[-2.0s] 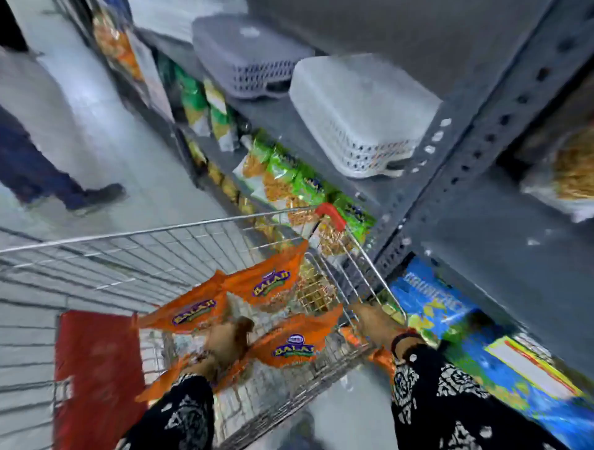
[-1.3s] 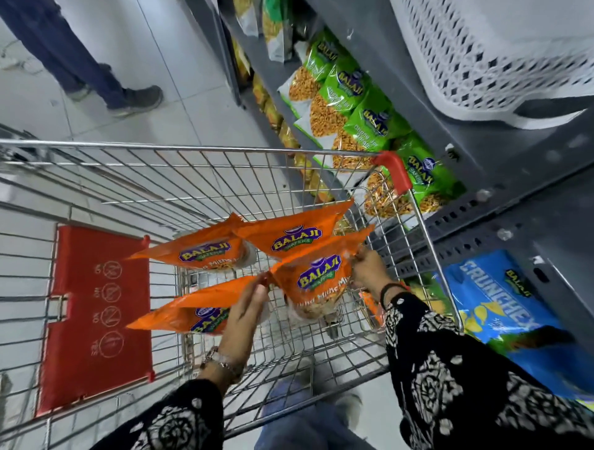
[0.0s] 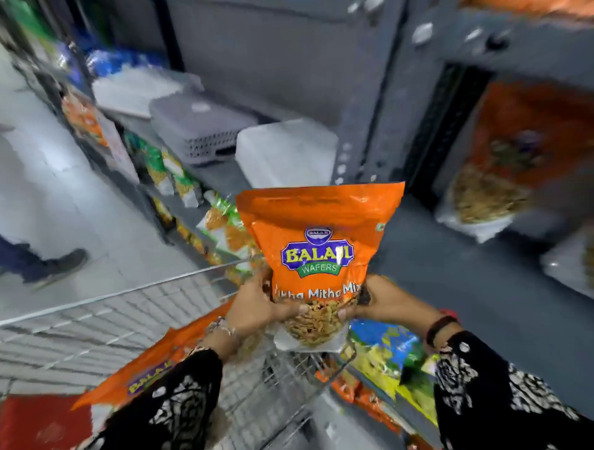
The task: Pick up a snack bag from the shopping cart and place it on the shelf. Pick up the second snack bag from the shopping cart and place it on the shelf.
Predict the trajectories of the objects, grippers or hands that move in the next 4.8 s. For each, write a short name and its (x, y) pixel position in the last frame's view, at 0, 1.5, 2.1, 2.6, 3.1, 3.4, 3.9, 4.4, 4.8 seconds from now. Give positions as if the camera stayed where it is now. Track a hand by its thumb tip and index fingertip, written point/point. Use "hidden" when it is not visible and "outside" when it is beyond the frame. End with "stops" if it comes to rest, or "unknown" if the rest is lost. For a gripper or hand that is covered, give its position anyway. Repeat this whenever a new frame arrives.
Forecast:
orange Balaji snack bag: (317, 263) (514, 205) stops
orange Balaji snack bag: (206, 327) (206, 327) (219, 326) (229, 315) (285, 285) (443, 263) outside outside outside
left hand: (309, 310)/(290, 274) (357, 307)/(356, 296) (234, 363)/(203, 350) (233, 345)/(219, 336) (293, 312)/(272, 287) (401, 297)/(382, 266) outside outside (537, 323)/(529, 275)
right hand: (331, 317)/(329, 287) (403, 283)/(406, 276) (258, 354)/(260, 310) (253, 336)/(254, 326) (303, 318)/(314, 300) (419, 308)/(430, 287) outside outside outside

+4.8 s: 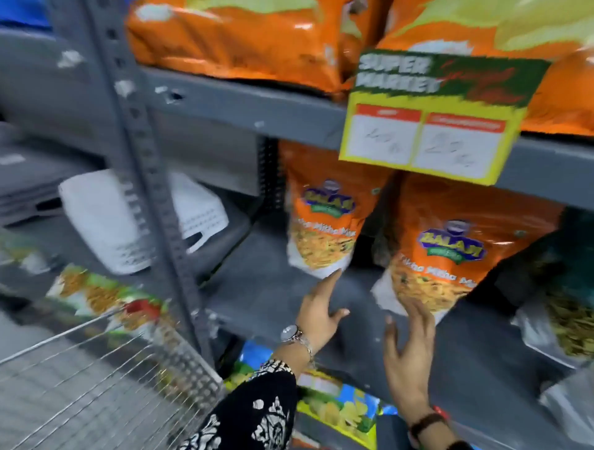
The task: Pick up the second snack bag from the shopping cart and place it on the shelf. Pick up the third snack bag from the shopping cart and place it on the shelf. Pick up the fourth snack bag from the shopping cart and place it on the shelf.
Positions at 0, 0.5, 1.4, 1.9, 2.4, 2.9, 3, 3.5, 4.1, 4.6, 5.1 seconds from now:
orange Balaji snack bag: outside outside outside outside (287, 295) (385, 273) stops
left hand: (347, 308)/(337, 269) outside outside outside (255, 326)/(247, 293) (357, 287)/(346, 255) (358, 284)/(346, 253) (270, 337)/(260, 301) outside outside outside
right hand: (388, 316)/(398, 296) outside/(65, 447) outside outside/(72, 434) (299, 339)/(307, 299) (384, 309)/(401, 282) (384, 306)/(404, 280) (330, 346)/(342, 317) outside/(56, 424) outside outside

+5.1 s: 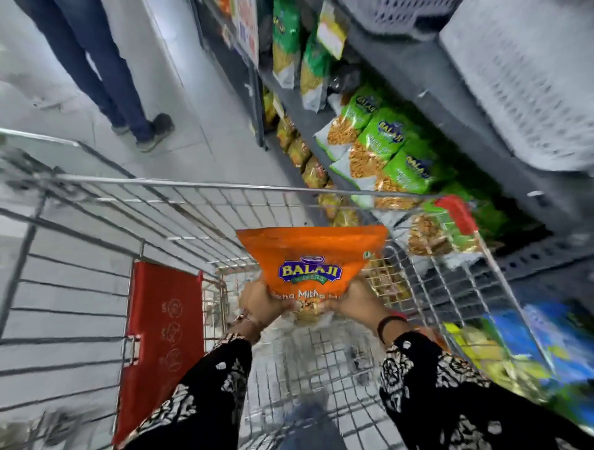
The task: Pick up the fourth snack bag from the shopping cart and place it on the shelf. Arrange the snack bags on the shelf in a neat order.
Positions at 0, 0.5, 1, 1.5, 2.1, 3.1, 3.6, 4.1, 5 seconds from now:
orange Balaji snack bag: (310, 271) outside hidden hidden hidden hidden hidden hidden hidden
left hand: (304, 303)/(287, 285) outside unknown
right hand: (318, 310)/(320, 285) outside unknown

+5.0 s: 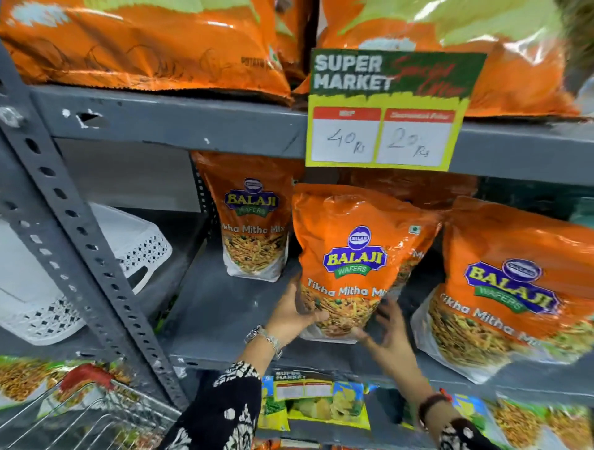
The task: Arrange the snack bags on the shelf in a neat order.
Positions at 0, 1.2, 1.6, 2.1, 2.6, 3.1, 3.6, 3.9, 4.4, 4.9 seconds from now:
orange Balaji snack bag: (418, 190) (418, 190) (418, 190) (389, 231) (380, 237) (372, 233) (399, 184) stops
orange Balaji snack bag: (353, 264) (232, 243) stops
orange Balaji snack bag: (506, 292) (506, 292) (506, 292) (506, 292) (506, 292) (506, 292) (506, 292) (481, 290) (404, 277) (374, 271)
left hand: (330, 312)/(308, 269) (226, 299)/(203, 268) (226, 311)/(194, 285) (358, 277)/(331, 252) (363, 269)/(341, 246) (354, 269)/(334, 242) (385, 305)/(375, 274) (461, 330)/(423, 280) (395, 325)/(366, 285) (358, 329)/(338, 285)
right hand: (349, 330)/(371, 294) (242, 310)/(265, 275) (295, 306)/(317, 274) (400, 270)/(421, 256) (397, 255)/(400, 249) (369, 270)/(393, 249) (423, 340)/(430, 323) (500, 354)/(537, 332) (407, 335)/(429, 299) (382, 340)/(403, 299)

